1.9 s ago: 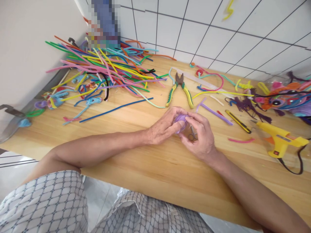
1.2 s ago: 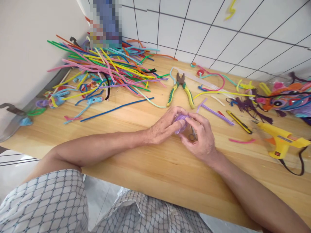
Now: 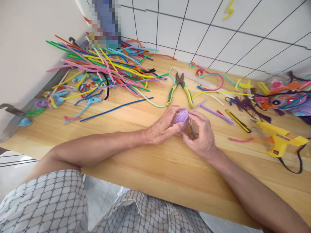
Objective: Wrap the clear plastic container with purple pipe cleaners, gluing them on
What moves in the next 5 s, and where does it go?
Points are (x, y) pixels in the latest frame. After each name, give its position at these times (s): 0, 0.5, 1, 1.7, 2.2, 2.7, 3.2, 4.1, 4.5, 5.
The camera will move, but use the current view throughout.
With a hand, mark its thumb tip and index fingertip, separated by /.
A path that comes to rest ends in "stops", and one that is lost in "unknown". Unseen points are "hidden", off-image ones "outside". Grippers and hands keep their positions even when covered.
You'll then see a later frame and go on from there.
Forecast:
left hand: (182, 126)/(187, 110) (183, 126)/(187, 111) (184, 128)/(188, 112) (184, 127)/(188, 112) (184, 127)/(188, 111) (182, 133)/(188, 111) (182, 134)/(189, 109) (183, 129)/(189, 109) stops

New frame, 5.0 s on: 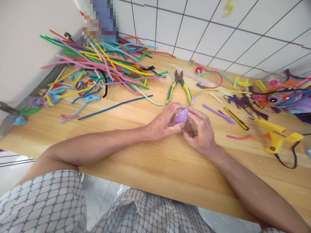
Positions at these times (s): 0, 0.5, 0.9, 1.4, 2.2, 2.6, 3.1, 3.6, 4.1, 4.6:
right hand: (182, 128)/(188, 112) (182, 127)/(187, 112) (182, 128)/(188, 111) (184, 128)/(187, 111) (182, 129)/(188, 111) (183, 128)/(190, 111) (183, 128)/(193, 112) (192, 126)/(193, 115) (194, 122)/(193, 119) (194, 121)/(193, 119)

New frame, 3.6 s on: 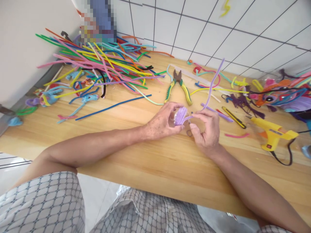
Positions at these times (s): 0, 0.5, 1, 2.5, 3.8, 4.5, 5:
left hand: (183, 128)/(184, 108) (182, 130)/(188, 109) (181, 131)/(192, 112) (183, 126)/(192, 115) (181, 126)/(187, 109) (182, 126)/(185, 109) (182, 129)/(188, 112)
right hand: (190, 125)/(192, 114) (192, 121)/(192, 118) (193, 120)/(192, 118) (191, 122)/(191, 120) (183, 129)/(189, 116) (185, 126)/(189, 113) (188, 122)/(191, 121)

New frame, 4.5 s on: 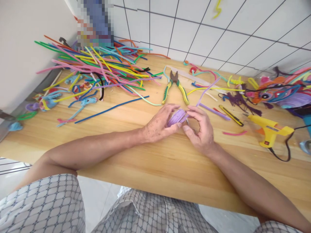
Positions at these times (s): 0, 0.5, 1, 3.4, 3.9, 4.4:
right hand: (183, 126)/(186, 113) (186, 121)/(188, 120) (185, 122)/(188, 119) unknown

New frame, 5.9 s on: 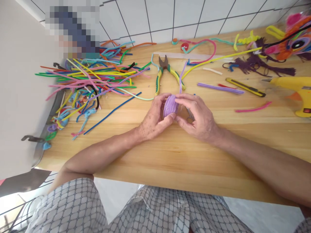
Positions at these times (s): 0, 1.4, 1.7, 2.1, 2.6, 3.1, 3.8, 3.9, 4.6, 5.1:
clear container wrapped in purple pipe cleaner: (170, 107) (169, 102) (168, 101) (169, 101) (170, 101) stops
yellow hot glue gun: hidden (306, 87) (271, 85) (221, 84) (211, 89) (208, 91) (206, 93) stops
left hand: (175, 117)/(172, 96) (174, 111)/(170, 93) (173, 108)/(169, 92) (172, 106)/(168, 92) (170, 109)/(167, 88) (170, 110)/(172, 87) stops
right hand: (176, 118)/(172, 101) (290, 100)/(293, 89) unknown

